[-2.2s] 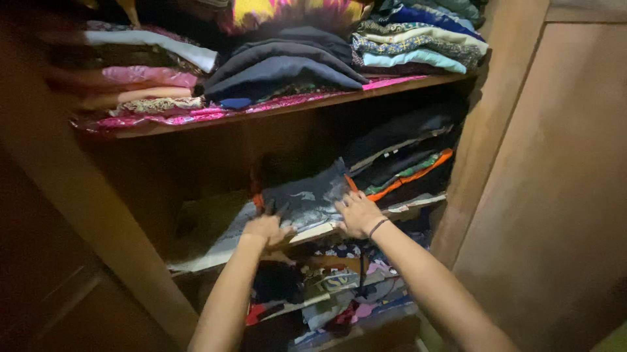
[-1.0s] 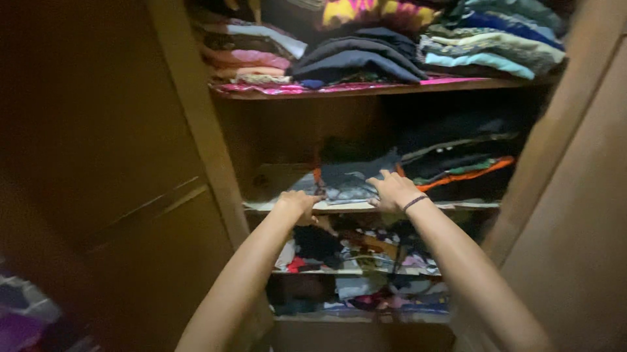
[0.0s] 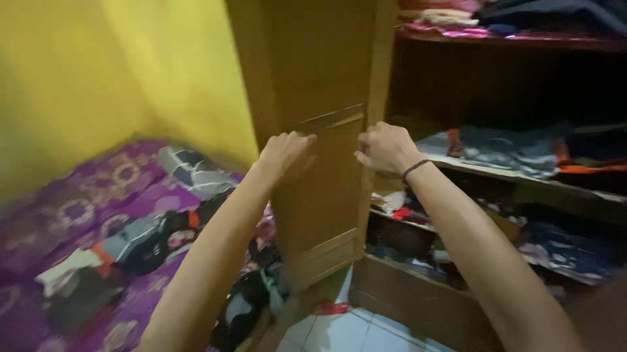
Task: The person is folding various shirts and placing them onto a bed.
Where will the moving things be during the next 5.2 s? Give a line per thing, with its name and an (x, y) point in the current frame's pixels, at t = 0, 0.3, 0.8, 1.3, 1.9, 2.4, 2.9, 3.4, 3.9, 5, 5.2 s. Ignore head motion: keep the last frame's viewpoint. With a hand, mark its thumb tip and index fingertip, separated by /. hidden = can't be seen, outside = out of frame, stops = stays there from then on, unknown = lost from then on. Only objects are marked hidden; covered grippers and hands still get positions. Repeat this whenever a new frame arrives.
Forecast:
left hand: (314, 159)/(310, 142) (226, 188)/(218, 179) (95, 240)/(80, 240) outside outside (50, 253)/(45, 254) (106, 279)/(99, 274) (116, 285)/(112, 281) (114, 294)/(109, 289) (126, 286)/(127, 275) (129, 278)/(130, 268)
right hand: (357, 154)/(367, 149) (273, 180)/(291, 177) (170, 210)/(189, 202) (98, 215)/(117, 207) (69, 207)/(89, 200) (117, 215)/(126, 208) (153, 247)/(156, 239) (163, 252)/(165, 247) (155, 259)/(156, 253) (146, 258)/(130, 250) (141, 259)/(125, 244)

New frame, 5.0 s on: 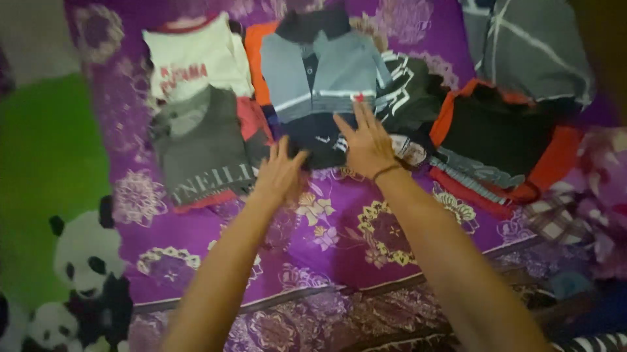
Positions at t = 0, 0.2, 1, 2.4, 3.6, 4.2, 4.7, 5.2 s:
dark gray T-shirt with white print: (404, 90) (404, 90) (399, 78) (422, 173) (340, 161) (38, 293) outside hidden
blue-gray striped polo shirt: (321, 86) (321, 86) (314, 62) hidden hidden hidden hidden hidden
left hand: (298, 171)/(306, 152) (306, 157)/(312, 136) (294, 124)/(296, 112) (403, 200)/(423, 166) unknown
right hand: (352, 146)/(335, 114) (337, 133)/(327, 86) (344, 104)/(338, 87) (570, 211)/(570, 135) unknown

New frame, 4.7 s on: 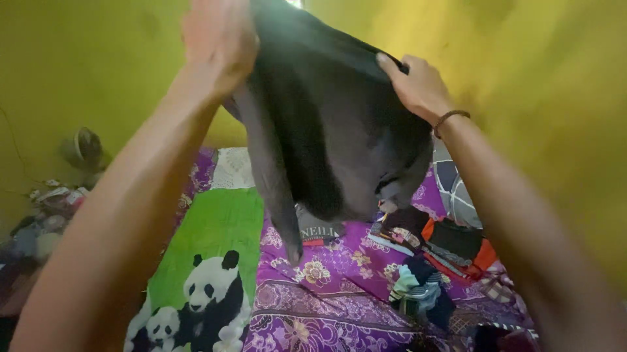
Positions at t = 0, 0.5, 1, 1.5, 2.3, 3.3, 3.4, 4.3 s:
dark gray T-shirt with white print: (328, 122) (319, 118) (294, 144) (316, 159) (329, 160) (344, 166) stops
left hand: (247, 31)/(244, 22) (203, 30)/(195, 26) (194, 40)/(180, 40) (166, 70)/(167, 54) (230, 62)/(217, 65) (233, 137)/(213, 135) (231, 124)/(218, 123) (227, 114)/(218, 102)
right hand: (381, 61)/(401, 82) (419, 106)/(423, 75) (455, 64)/(454, 63) (453, 78)/(450, 84) (513, 80)/(524, 77) (525, 47)/(519, 53) (522, 53)/(523, 56) (504, 103)/(502, 75)

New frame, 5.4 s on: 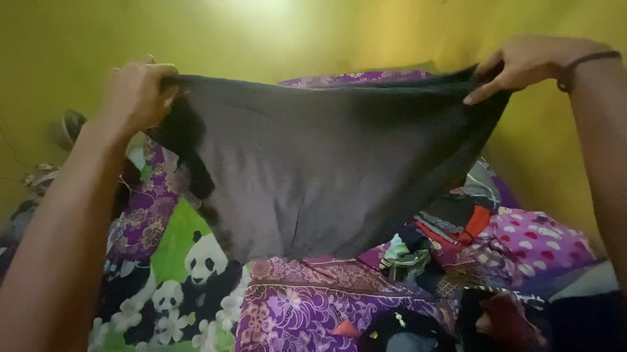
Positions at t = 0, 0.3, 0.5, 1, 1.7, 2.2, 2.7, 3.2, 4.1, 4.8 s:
dark gray T-shirt with white print: (323, 161) (325, 151) (320, 146) (311, 163) (309, 168) (309, 159) (328, 172) (335, 164) (342, 228) (344, 277)
left hand: (179, 89)/(173, 77) (171, 86)/(168, 78) (157, 80)/(162, 79) (146, 87)/(151, 76) (154, 98)/(160, 87) (173, 115)/(162, 93) (167, 143)/(174, 137) (172, 128)/(179, 113) (196, 219)/(197, 217) (250, 240)/(254, 238)
right hand: (473, 105)/(488, 74) (471, 90)/(487, 85) (472, 71)/(488, 74) (475, 115)/(504, 111) (480, 103)/(500, 102) (505, 82)/(513, 76) (500, 105)/(518, 100) (507, 116)/(525, 107) (497, 203)/(495, 205) (435, 227)/(433, 233)

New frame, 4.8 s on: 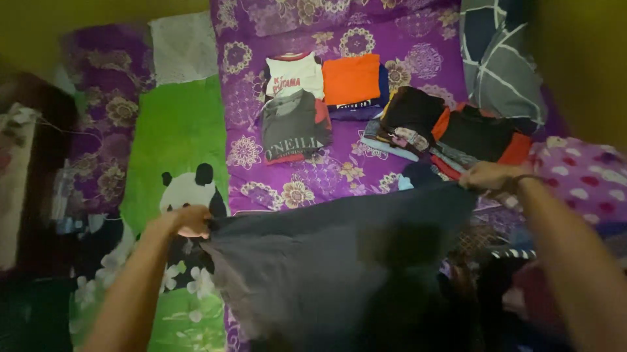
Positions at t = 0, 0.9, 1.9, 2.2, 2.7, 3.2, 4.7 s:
dark gray T-shirt with white print: (338, 274) (331, 210) (335, 208) (334, 213) (337, 212) (339, 206) (335, 207)
left hand: (205, 237)/(214, 226) (232, 151)/(228, 151) (256, 199)/(241, 201) (240, 211)/(227, 211) (246, 230)/(233, 230) (262, 240)/(236, 236) (258, 230)/(240, 213)
right hand: (466, 185)/(461, 192) (424, 119)/(414, 123) (395, 187)/(401, 169) (415, 194)/(420, 177) (425, 209)/(453, 189) (419, 231)/(445, 233) (412, 223)/(422, 214)

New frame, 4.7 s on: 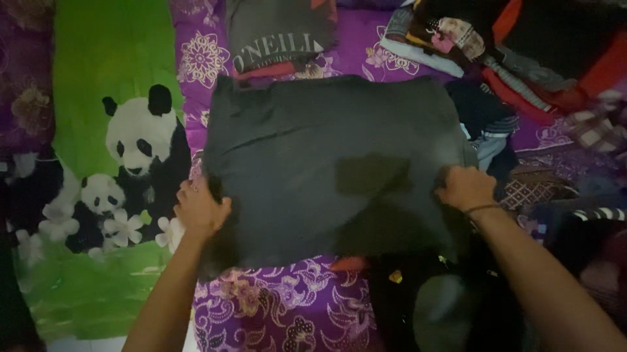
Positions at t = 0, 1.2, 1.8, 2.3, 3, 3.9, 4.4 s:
dark gray T-shirt with white print: (333, 171) (337, 157) (333, 158) (330, 153) (333, 170) (329, 187) (332, 181)
left hand: (227, 201)/(201, 177) (234, 94)/(229, 61) (197, 66)/(194, 60) (212, 70)/(214, 65) (207, 108)/(212, 95) (211, 137)/(209, 137) (236, 160)/(242, 131)
right hand: (439, 194)/(453, 182) (427, 87)/(433, 67) (445, 75)/(447, 58) (427, 75)/(434, 62) (449, 105)/(441, 89) (443, 142)/(452, 139) (447, 145)/(436, 137)

